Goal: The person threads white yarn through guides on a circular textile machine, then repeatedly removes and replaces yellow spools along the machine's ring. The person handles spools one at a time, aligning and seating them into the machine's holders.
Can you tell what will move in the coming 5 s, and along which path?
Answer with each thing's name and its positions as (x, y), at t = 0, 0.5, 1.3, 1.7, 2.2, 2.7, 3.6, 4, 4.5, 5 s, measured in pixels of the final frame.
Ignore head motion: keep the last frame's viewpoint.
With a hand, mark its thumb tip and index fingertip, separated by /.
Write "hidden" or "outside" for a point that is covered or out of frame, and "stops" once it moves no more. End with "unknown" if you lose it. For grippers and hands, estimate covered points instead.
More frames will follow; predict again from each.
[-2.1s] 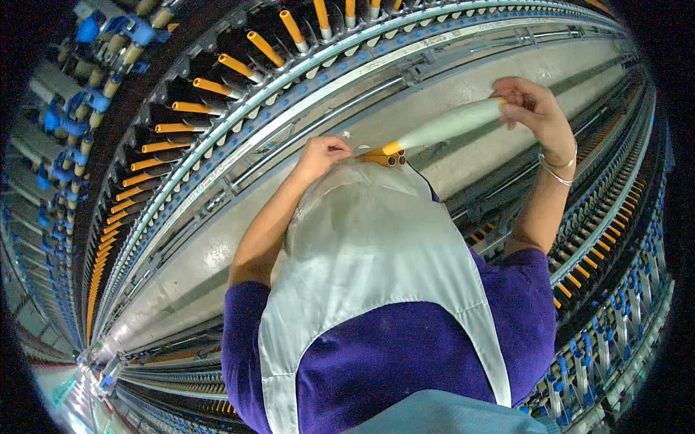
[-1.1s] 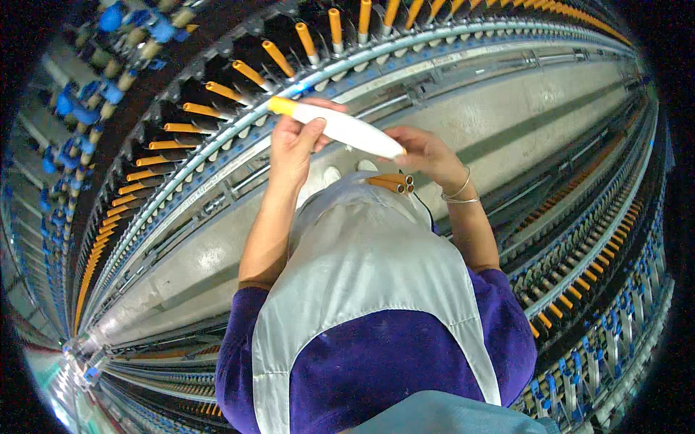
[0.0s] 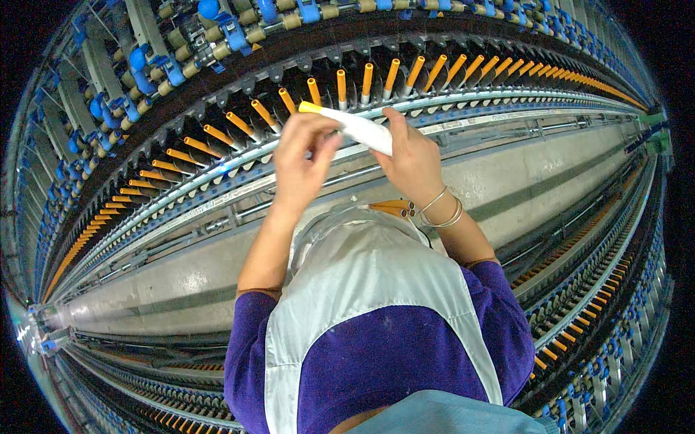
white yarn bobbin with yellow tip: (351, 127) (343, 119) (424, 213) stops
left hand: (339, 134)/(332, 123) (269, 118)/(274, 126) (283, 134)/(293, 138) (305, 162)/(312, 162) (320, 145)/(326, 150) (301, 158)/(302, 158) (304, 90)/(309, 88) (318, 109)/(321, 110) (362, 149)/(383, 160) (327, 216)/(339, 212)
right hand: (377, 148)/(386, 112) (367, 146)/(380, 110) (321, 176)/(316, 138) (338, 144)/(338, 143) (340, 152)/(340, 153) (340, 126)/(347, 129) (342, 146)/(340, 137) (371, 136)/(367, 131) (366, 183)/(369, 186) (333, 141)/(332, 139)

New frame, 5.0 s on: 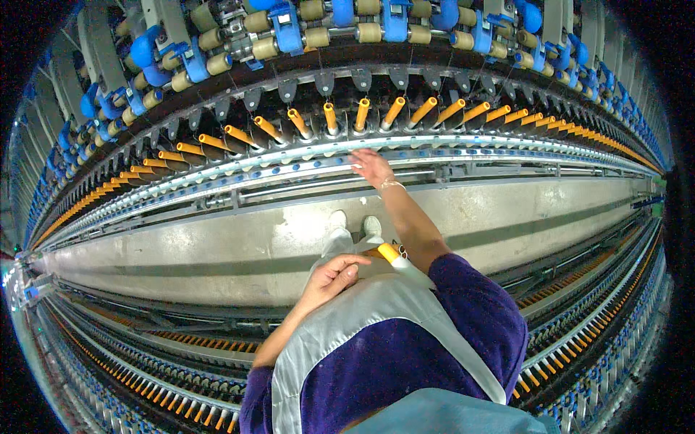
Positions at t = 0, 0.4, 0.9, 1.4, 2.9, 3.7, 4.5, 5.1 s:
empty yellow spool tube: hidden hidden hidden hidden (556, 341) (503, 224) (542, 206) (527, 200)
left hand: (356, 268)/(368, 263) (376, 235)/(388, 224) (355, 128)/(377, 130) (418, 105)/(427, 106) (278, 197)/(274, 195) outside outside outside
right hand: (362, 154)/(361, 150) (406, 61)/(366, 65) (496, 415)/(487, 417) (384, 66)/(375, 60) (554, 278)/(556, 269) (508, 233)/(509, 235) (557, 207)/(555, 211) (543, 188)/(542, 188)

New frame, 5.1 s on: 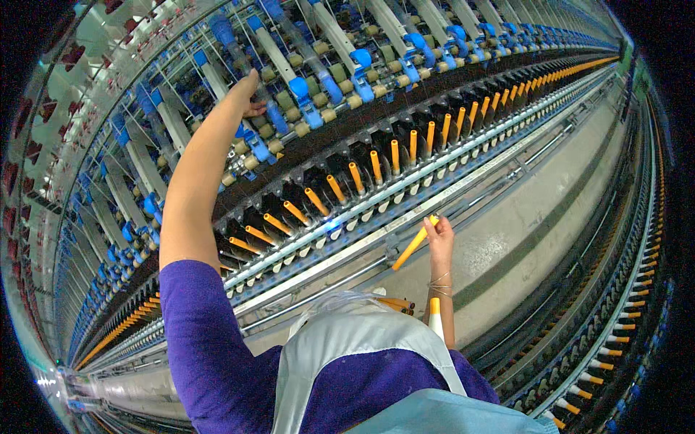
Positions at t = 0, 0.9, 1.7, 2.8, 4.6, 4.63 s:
empty yellow spool tube: (415, 243) (405, 212) (273, 289) (205, 240) (234, 253) (234, 253)
left hand: (257, 66)/(254, 82) (390, 244)/(384, 239) (247, 292)/(249, 290) (185, 219)/(205, 218) (283, 280)/(286, 287) (284, 282)/(286, 287)
right hand: (426, 219)/(428, 219) (424, 189)/(417, 187) (354, 294)/(346, 283) (205, 222)/(210, 218) (293, 273)/(299, 280) (293, 274)/(297, 281)

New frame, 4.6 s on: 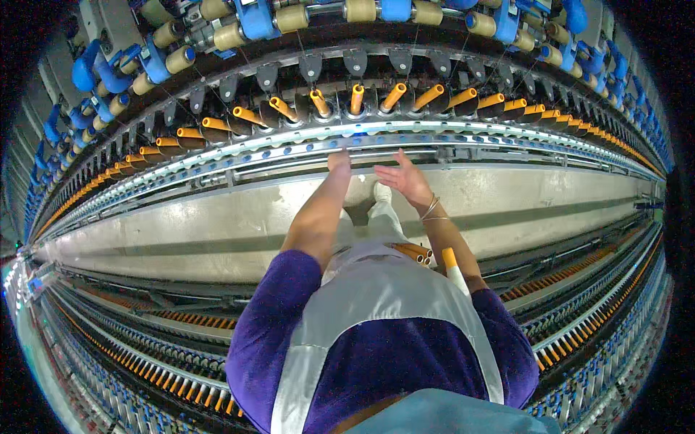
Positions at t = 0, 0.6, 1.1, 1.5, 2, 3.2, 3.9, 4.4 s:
left hand: (351, 143)/(349, 148) (353, 180)/(357, 160) (321, 175)/(326, 182) (298, 151)/(302, 154) (288, 128)/(295, 127) (374, 131)/(348, 108) (356, 138)/(370, 132) (377, 66)/(377, 41)
right hand: (402, 151)/(388, 156) (374, 138)/(367, 143) (353, 195)/(345, 170) (362, 144)/(365, 141) (367, 115)/(375, 123) (407, 160)/(405, 154) (378, 138)/(370, 138) outside

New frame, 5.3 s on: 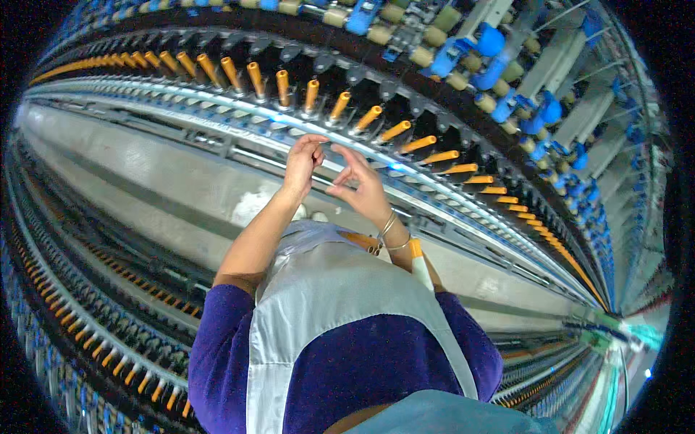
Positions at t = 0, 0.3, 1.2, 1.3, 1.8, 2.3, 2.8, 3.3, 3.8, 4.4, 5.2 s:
left hand: (318, 142)/(326, 137) (277, 164)/(280, 154) (235, 107)/(241, 107) (242, 110)/(248, 112) (285, 99)/(290, 96) (297, 133)/(290, 106) (295, 136)/(299, 125) (237, 137)/(254, 141) (296, 65)/(314, 55) (392, 262)/(379, 268) (414, 200)/(413, 197)
right hand: (335, 182)/(343, 153) (327, 178)/(331, 179) (302, 118)/(307, 124) (306, 126)/(309, 129) (313, 146)/(312, 142) (303, 161)/(303, 157) (329, 69)/(327, 63) (287, 83)/(284, 85) outside/(329, 1) (355, 201)/(361, 199) (465, 228)/(467, 229)

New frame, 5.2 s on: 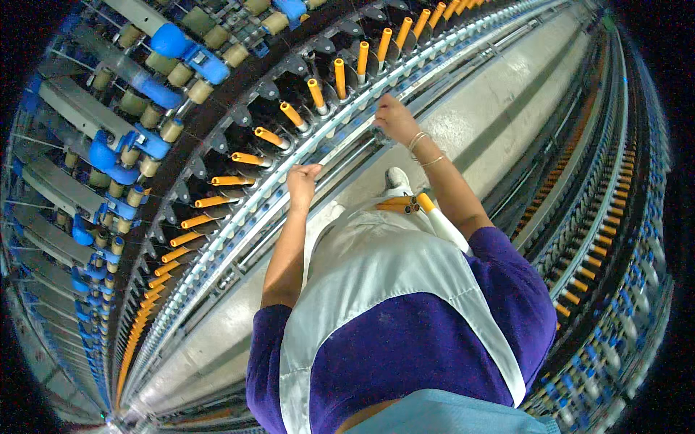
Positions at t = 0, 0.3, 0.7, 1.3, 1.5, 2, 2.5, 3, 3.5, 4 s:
left hand: (318, 169)/(317, 167) (322, 178)/(322, 177) (364, 146)/(364, 144) (363, 123)/(361, 123) (359, 128)/(359, 127) (331, 117)/(332, 119) (328, 107)/(331, 106) (328, 119)/(330, 120) (335, 120)/(338, 117) (339, 100)/(333, 97)
right hand: (376, 123)/(379, 121) (359, 118)/(362, 117) (370, 115)/(371, 112) (393, 114)/(395, 110) (385, 106)/(388, 105) (390, 89)/(395, 90) (386, 88)/(382, 91) (402, 93)/(403, 95) (399, 92)/(395, 92) (403, 90)/(396, 87)

